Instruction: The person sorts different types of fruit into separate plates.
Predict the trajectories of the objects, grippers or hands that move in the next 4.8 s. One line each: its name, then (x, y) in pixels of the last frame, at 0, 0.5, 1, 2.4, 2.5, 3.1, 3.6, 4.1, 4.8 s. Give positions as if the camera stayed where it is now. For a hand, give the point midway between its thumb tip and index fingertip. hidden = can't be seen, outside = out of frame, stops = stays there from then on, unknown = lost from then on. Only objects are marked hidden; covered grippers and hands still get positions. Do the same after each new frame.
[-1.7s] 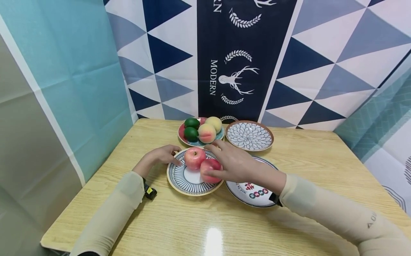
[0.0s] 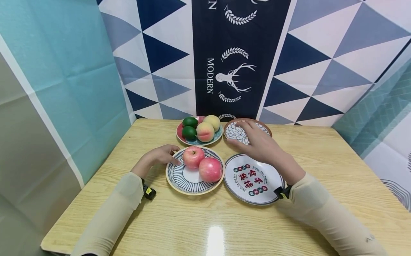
left hand: (188, 160) (188, 160) (188, 160) (188, 161) (188, 161) (185, 158) (187, 143) (212, 127) (221, 130)
right hand: (239, 132) (252, 137) (261, 145) (272, 164) stops

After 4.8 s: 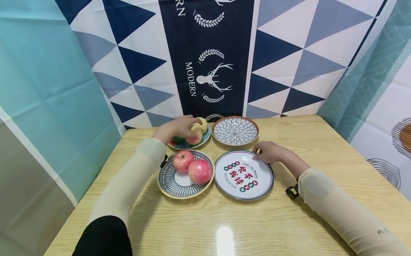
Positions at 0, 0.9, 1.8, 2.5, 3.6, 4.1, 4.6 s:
yellow peach with pink blush: (194, 136) (194, 136) (195, 134) (194, 135) (207, 135) (223, 143) (234, 157)
left hand: (207, 131) (207, 137) (206, 136) (206, 137) (219, 137) (234, 147) (243, 161)

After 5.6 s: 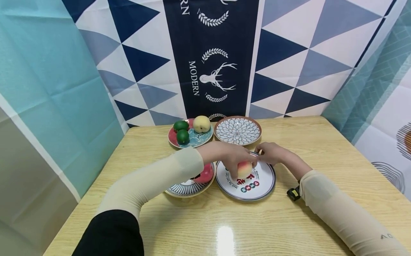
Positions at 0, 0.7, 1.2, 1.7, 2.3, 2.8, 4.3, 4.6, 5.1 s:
left hand: (252, 173) (253, 173) (255, 170) (251, 165) (242, 153) (230, 140) (213, 121) stops

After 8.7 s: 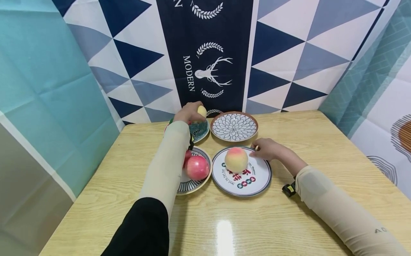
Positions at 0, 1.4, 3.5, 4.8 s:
pale yellow peach: (199, 112) (216, 111) (255, 177) (254, 180)
left hand: (211, 115) (228, 116) (264, 182) (263, 189)

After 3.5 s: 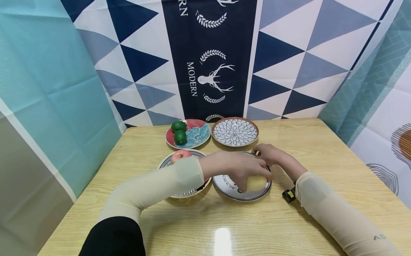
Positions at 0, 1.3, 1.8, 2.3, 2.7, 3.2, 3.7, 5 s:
left hand: (264, 186) (263, 193) (264, 188) (265, 172) (258, 156) (249, 144) (244, 141) (241, 142)

